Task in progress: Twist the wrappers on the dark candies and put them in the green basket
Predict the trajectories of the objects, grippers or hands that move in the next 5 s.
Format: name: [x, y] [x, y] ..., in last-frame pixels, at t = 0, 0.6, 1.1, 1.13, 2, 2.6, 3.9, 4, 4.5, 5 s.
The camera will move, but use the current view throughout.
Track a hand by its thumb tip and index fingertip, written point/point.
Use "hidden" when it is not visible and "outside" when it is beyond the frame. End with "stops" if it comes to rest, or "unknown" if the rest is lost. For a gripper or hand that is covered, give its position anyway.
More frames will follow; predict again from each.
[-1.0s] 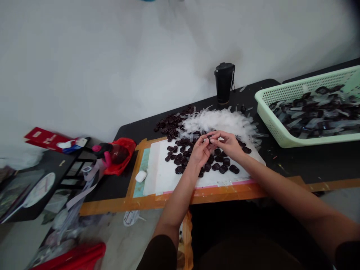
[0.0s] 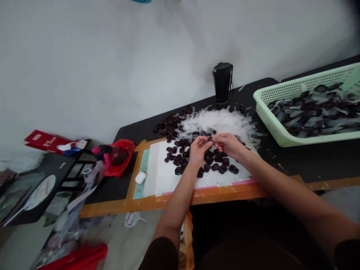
dark candy in clear wrapper: hidden hidden hidden hidden hidden [211, 143] [206, 141] [207, 141] [206, 139] [207, 137]
left hand: [212, 143]/[207, 141] [213, 143]/[208, 141] [206, 139]/[207, 144] [205, 139]/[206, 143] [203, 145]/[202, 146] [214, 144]/[212, 147] [207, 142]/[208, 139] [207, 141]/[208, 138] [210, 141]/[208, 135] [207, 139]/[206, 132]
right hand: [212, 140]/[215, 143] [212, 138]/[215, 142] [208, 148]/[209, 143] [209, 147]/[209, 142] [255, 108]/[236, 107] [214, 138]/[210, 134] [214, 136]/[214, 139] [211, 140]/[211, 141] stops

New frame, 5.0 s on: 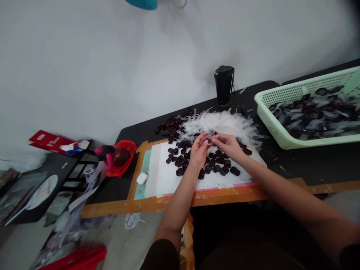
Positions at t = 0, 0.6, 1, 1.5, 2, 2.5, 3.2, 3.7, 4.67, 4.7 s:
dark candy in clear wrapper: [209, 138] [211, 139] [211, 139] [211, 139] [211, 140] [210, 139] [211, 141] [215, 143] [212, 140] [212, 140]
left hand: [209, 140]/[207, 133] [210, 141]/[209, 135] [210, 142]/[206, 137] [211, 142]/[207, 137] [212, 142]/[209, 138] [209, 141]/[210, 139] [209, 141]/[210, 141] [214, 143]/[213, 143] [212, 143]/[209, 141] [212, 144]/[209, 141]

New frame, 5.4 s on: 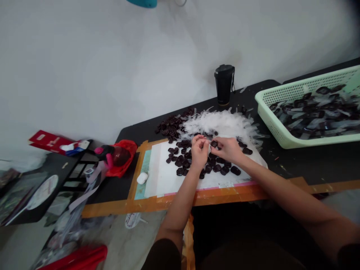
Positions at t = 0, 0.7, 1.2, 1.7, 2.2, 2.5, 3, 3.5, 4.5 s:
dark candy in clear wrapper: hidden hidden hidden hidden hidden [213, 152] [214, 142] [209, 137] [208, 141]
clear plastic wrapper: hidden hidden [211, 138] [213, 141] [211, 142] [221, 131] [219, 133] [210, 135] hidden
left hand: [206, 140]/[207, 143] [195, 138]/[191, 131] [207, 141]/[207, 140] [212, 143]/[211, 142] [211, 143]/[209, 147] [220, 153]/[219, 150] [212, 144]/[215, 141] [207, 140]/[204, 135] [204, 138]/[202, 138]
right hand: [212, 147]/[212, 145] [234, 123]/[227, 117] [215, 138]/[213, 137] [215, 139]/[215, 135] [212, 144]/[211, 144] [223, 131]/[219, 130] [222, 130]/[219, 134] [220, 132]/[214, 133] [214, 144]/[210, 143]

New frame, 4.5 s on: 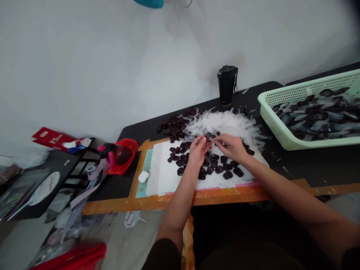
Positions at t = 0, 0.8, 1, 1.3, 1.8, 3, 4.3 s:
left hand: [207, 138]/[204, 138] [211, 140]/[211, 138] [212, 141]/[211, 141] [213, 142]/[212, 144] [211, 140]/[211, 140] stops

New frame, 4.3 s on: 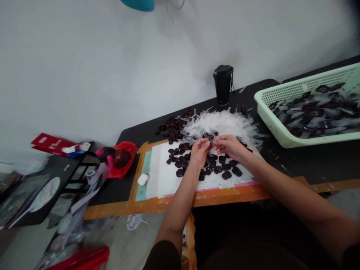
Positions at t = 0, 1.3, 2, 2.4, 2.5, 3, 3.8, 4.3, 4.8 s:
dark candy in clear wrapper: [212, 141] [264, 110] hidden hidden hidden hidden hidden hidden hidden
dark candy in clear wrapper: hidden hidden hidden hidden hidden [213, 147] [211, 142] [211, 139] [211, 139]
clear plastic wrapper: hidden hidden [211, 141] [216, 141] [225, 134] [219, 136] [211, 140] hidden hidden
left hand: [211, 142]/[208, 141] [203, 142]/[204, 143] [210, 143]/[210, 143] [215, 147]/[214, 147] [219, 151]/[218, 152] [214, 149]/[218, 145] [211, 142]/[211, 139] stops
right hand: [213, 142]/[214, 144] [248, 121]/[240, 112] [213, 139]/[212, 140] [222, 130]/[221, 131] [226, 128]/[225, 128] [224, 127]/[219, 129] [215, 137]/[212, 137] [213, 142]/[215, 142] [212, 144]/[214, 144]

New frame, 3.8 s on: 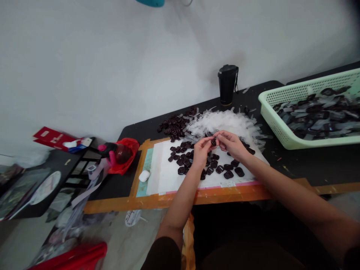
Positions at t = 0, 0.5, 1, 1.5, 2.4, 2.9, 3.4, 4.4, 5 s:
right hand: [218, 136]/[215, 136] [216, 141]/[218, 141] [215, 142]/[217, 143] [214, 143]/[216, 141] [217, 140]/[217, 139] [219, 136]/[219, 138] [217, 142]/[217, 142] [214, 141]/[216, 142] [215, 140]/[219, 143]

